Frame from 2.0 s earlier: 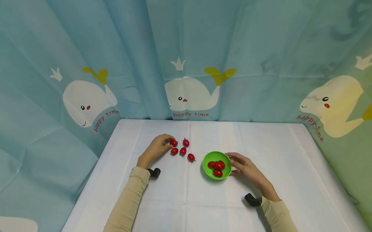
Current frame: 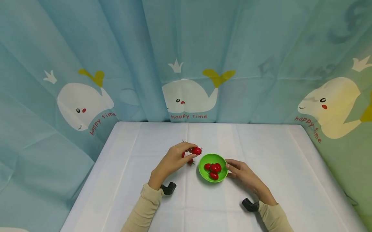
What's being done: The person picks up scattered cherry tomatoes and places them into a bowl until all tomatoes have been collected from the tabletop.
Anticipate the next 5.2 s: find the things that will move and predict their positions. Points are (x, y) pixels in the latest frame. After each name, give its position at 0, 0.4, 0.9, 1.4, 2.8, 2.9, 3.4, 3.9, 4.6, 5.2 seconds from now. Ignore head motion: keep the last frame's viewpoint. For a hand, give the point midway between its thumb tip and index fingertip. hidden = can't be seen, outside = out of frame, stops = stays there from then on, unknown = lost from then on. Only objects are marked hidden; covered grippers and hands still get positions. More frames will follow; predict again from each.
red cherry tomato: (196, 151) (202, 156) (206, 165) (208, 168) (207, 173) stops
red cherry tomato: (173, 154) (173, 154) (173, 154) (173, 154) (173, 154) (173, 154) (173, 154) (173, 154) (172, 153) (183, 152)
left hand: (196, 153) (202, 159) (207, 166) (209, 168) (208, 170) (206, 167) (192, 156) (177, 150) (173, 155) (184, 154)

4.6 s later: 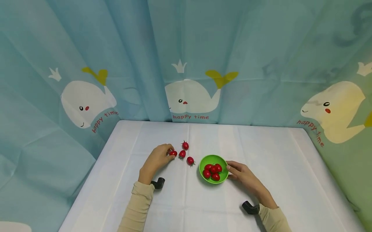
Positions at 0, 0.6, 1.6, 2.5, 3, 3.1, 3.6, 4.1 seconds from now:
red cherry tomato: (173, 153) (184, 152) (210, 159) (214, 161) stops
left hand: (174, 155) (185, 154) (209, 162) (211, 165) (210, 164) (209, 163) (198, 153) (185, 148)

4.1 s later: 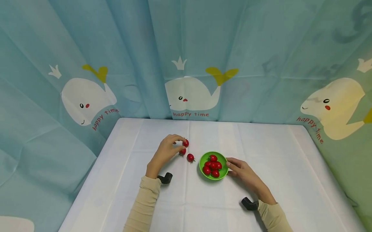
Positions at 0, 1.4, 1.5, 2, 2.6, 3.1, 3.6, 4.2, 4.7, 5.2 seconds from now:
red cherry tomato: (183, 151) (186, 151) (186, 151) (186, 150) (187, 150) (189, 147) (196, 149) (207, 154) (214, 158) (218, 160)
left hand: (185, 146) (184, 151) (184, 152) (185, 152) (184, 151) (185, 149) (192, 149) (203, 155) (211, 158) (214, 161)

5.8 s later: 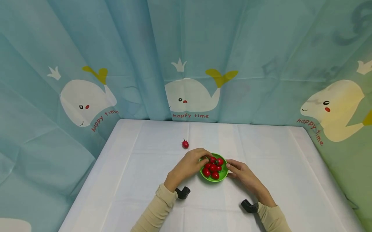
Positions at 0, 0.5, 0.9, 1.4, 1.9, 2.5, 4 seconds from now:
red cherry tomato: (185, 144) (185, 144) (185, 144) (185, 144) (185, 146) (185, 146) (205, 157)
left hand: (211, 160) (206, 157) (196, 149) (188, 143) (187, 145) (186, 146) (206, 160)

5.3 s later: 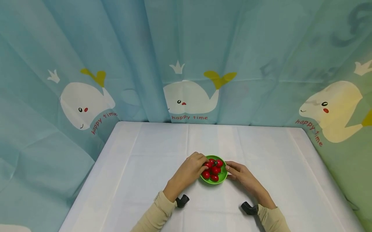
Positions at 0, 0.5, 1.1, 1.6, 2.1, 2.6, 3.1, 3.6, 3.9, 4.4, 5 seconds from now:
red cherry tomato: (189, 161) (189, 161) (189, 161) (189, 161) (189, 161) (189, 161) (190, 162) (191, 157) (196, 156) (204, 158) (214, 165)
left hand: (209, 166) (207, 165) (206, 164) (203, 161) (193, 158) (190, 163) (190, 163) (192, 160) (195, 158) (204, 160) (214, 168)

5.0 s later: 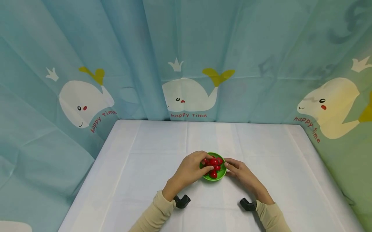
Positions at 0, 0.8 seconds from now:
red cherry tomato: (213, 162) (218, 173)
left hand: (213, 165) (217, 175)

